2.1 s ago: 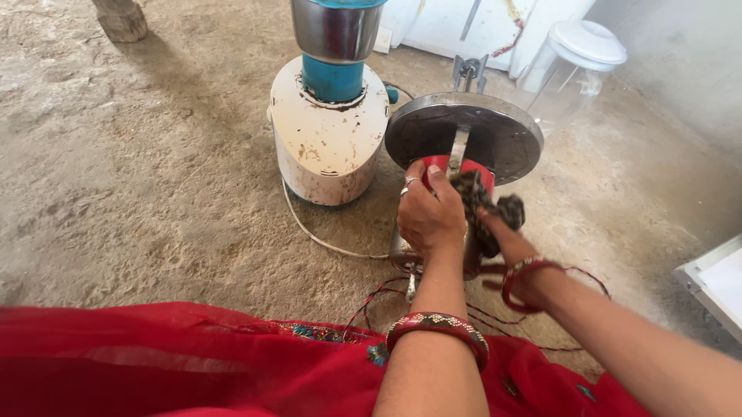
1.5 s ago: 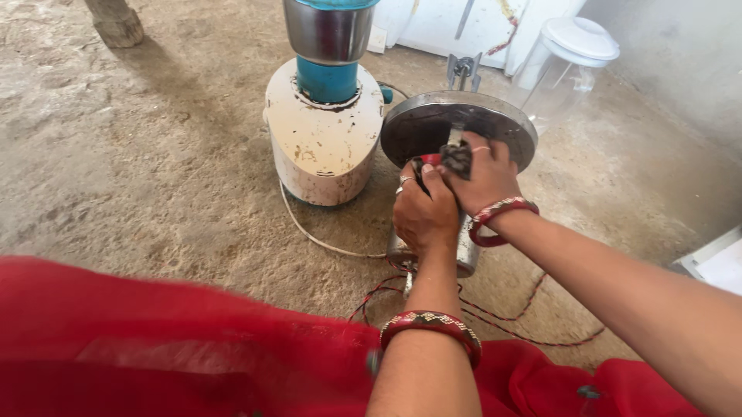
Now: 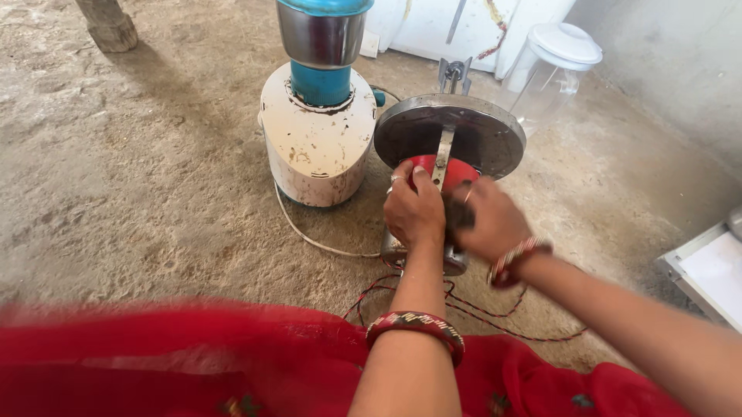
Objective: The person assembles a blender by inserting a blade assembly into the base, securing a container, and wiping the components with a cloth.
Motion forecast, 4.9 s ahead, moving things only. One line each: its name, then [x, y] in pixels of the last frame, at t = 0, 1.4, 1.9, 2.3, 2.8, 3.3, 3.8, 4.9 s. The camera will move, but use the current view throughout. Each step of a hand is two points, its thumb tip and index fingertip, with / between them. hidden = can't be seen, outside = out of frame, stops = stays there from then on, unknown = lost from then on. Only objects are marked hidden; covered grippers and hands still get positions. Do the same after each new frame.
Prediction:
dark patterned cloth: [459, 215] [449, 190] [431, 217] [460, 168] [445, 192] [413, 216] [448, 184] [411, 234]
red and steel electric churner with disc lid: [441, 180] [475, 181] [483, 188] [488, 184] [491, 186] [482, 184] [480, 185] [472, 186]
left hand: [416, 165]/[407, 161] [445, 165]/[432, 154] [430, 186]/[407, 184] [472, 166]/[452, 153] [449, 168]/[436, 160] [403, 194]/[394, 195] [448, 153]/[428, 150] [400, 205]/[388, 216]
right hand: [454, 229]/[448, 190] [459, 252]/[464, 153] [460, 258]/[458, 160] [456, 252]/[450, 168] [462, 258]/[458, 158] stops

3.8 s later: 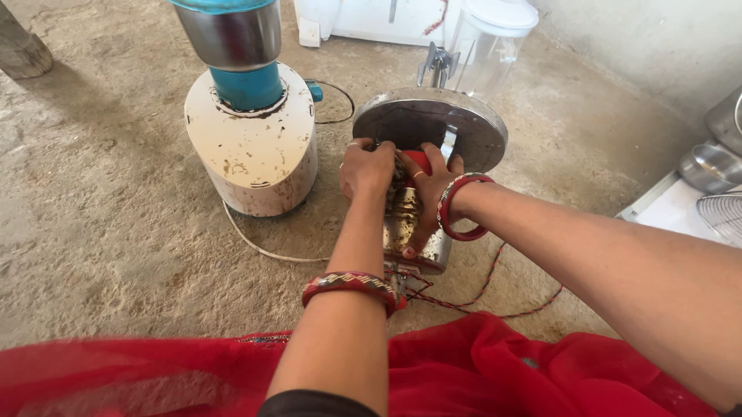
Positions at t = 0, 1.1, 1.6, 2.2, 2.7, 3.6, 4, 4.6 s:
dark patterned cloth: [394, 176] [367, 232] [365, 238] [376, 161] [366, 202] [379, 174] [366, 201] [361, 218]
left hand: [388, 145]/[368, 143] [350, 205]/[342, 217] [346, 211]/[342, 222] [385, 156]/[364, 159] [359, 172]/[350, 194] [372, 146]/[362, 157] [360, 172]/[353, 191] [354, 191]/[344, 210]

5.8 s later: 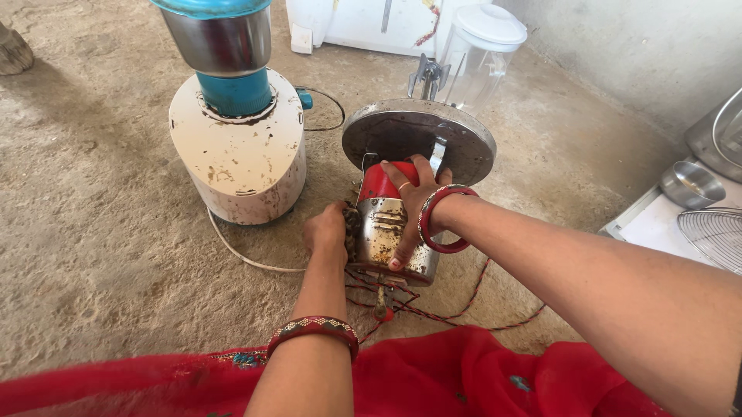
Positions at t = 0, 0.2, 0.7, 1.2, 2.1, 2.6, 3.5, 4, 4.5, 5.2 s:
dark patterned cloth: [351, 227] [351, 227] [362, 181] [355, 187] [363, 193] [366, 191] [361, 188] [366, 178] [384, 145] [338, 20]
red and steel electric churner with disc lid: [405, 185] [404, 185] [406, 187] [407, 188] [413, 192] [414, 190] [410, 189] [417, 189] [414, 195] [420, 175]
left hand: [343, 203]/[333, 222] [342, 203]/[332, 223] [373, 174]/[356, 177] [364, 177]/[348, 182] [369, 181]/[351, 185] [371, 178]/[352, 184] [368, 178]/[351, 183] [375, 169]/[356, 173] [387, 135]/[367, 126] [435, 7]/outside
right hand: [399, 273]/[387, 160] [398, 273]/[387, 159] [401, 271]/[385, 159] [400, 272]/[386, 159] [388, 258]/[387, 179] [387, 259]/[385, 175] [372, 213]/[380, 173] [381, 243]/[380, 167] [408, 198]/[407, 170] [486, 43]/[472, 31]

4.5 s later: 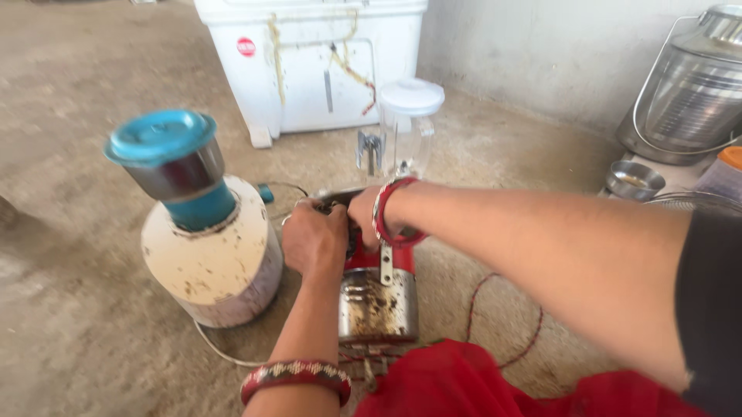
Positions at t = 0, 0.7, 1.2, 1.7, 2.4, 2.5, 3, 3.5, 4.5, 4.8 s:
dark patterned cloth: [340, 218] [274, 134] [349, 138] [379, 179] [414, 231] [424, 235] [387, 216] [374, 221] [384, 215] [378, 216]
red and steel electric churner with disc lid: [379, 253] [380, 235] [380, 235] [380, 235] [393, 242] [391, 238] [374, 246] [375, 241] stops
left hand: [340, 209]/[322, 205] [349, 106]/[341, 97] [352, 116]/[339, 103] [363, 123]/[382, 138] [403, 244]/[368, 225] [409, 236]/[367, 221] [381, 219]/[342, 221] [378, 221]/[341, 228] [372, 217]/[338, 228] [371, 223]/[338, 231]
right hand: [373, 258]/[369, 231] [398, 122]/[387, 113] [402, 146]/[390, 127] [369, 180]/[361, 127] [405, 248]/[416, 212] [419, 239]/[435, 214] [395, 214]/[406, 207] [383, 210]/[383, 215] [384, 217]/[404, 212] [377, 210]/[389, 212]

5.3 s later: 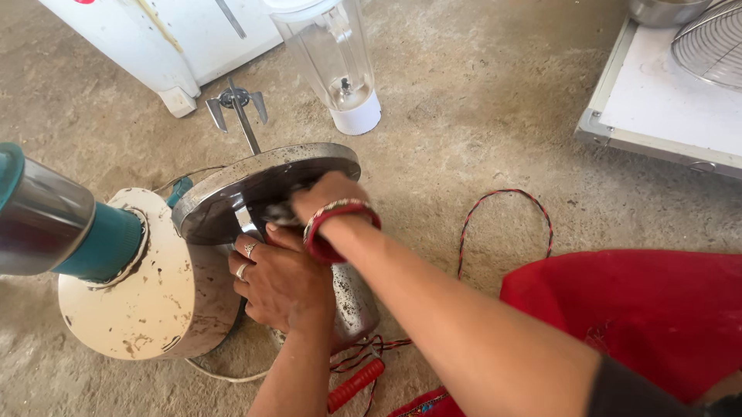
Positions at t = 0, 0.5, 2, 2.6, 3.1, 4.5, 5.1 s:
dark patterned cloth: [285, 206] [303, 209] [285, 212] [293, 203] [270, 189] [204, 236] [207, 224]
red and steel electric churner with disc lid: [296, 234] [301, 240] [297, 241] [297, 245] [284, 244] [219, 291] [258, 234]
left hand: [275, 230]/[247, 249] [276, 228]/[248, 247] [273, 233]/[249, 253] [269, 235]/[247, 253] [280, 254]/[241, 254] [214, 241]/[185, 242] [217, 213]/[202, 237]
right hand: [290, 191]/[316, 202] [310, 201]/[337, 198] [297, 184]/[323, 183] [294, 210]/[316, 188] [251, 205]/[291, 188] [238, 317]/[212, 228] [218, 248]/[276, 200]

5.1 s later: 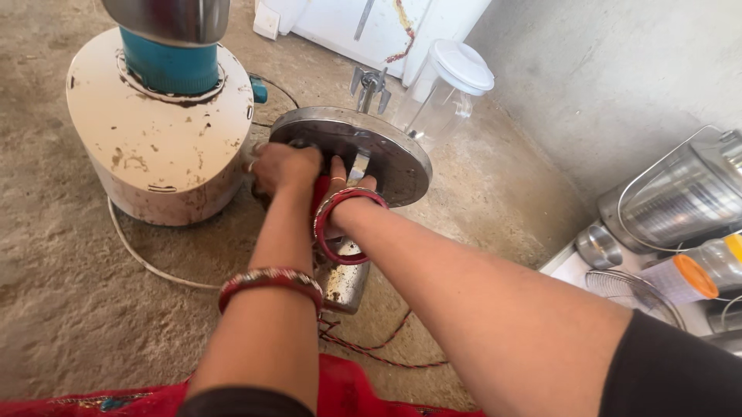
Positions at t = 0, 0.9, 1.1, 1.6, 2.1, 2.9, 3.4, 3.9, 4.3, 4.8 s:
dark patterned cloth: [292, 148] [295, 165] [324, 159] [312, 154] [313, 138] [302, 114] [270, 131] [321, 170] [338, 176] [331, 183]
red and steel electric churner with disc lid: [345, 195] [343, 200] [350, 204] [354, 206] [352, 210] [350, 204] [350, 210] [352, 209] [349, 221] [348, 215]
left hand: [311, 150]/[274, 152] [307, 170]/[271, 175] [331, 172]/[300, 155] [321, 162]/[285, 149] [330, 151]/[301, 125] [364, 111]/[359, 78] [280, 128]/[248, 132] [327, 169]/[304, 178] [344, 186]/[321, 174] [329, 169]/[309, 169]
right hand: [296, 175]/[351, 180] [287, 209]/[341, 175] [286, 209]/[341, 172] [291, 218]/[343, 173] [305, 233]/[351, 176] [304, 242]/[344, 174] [318, 249]/[350, 182] [306, 266]/[359, 189] [302, 284]/[363, 194] [304, 257]/[353, 178]

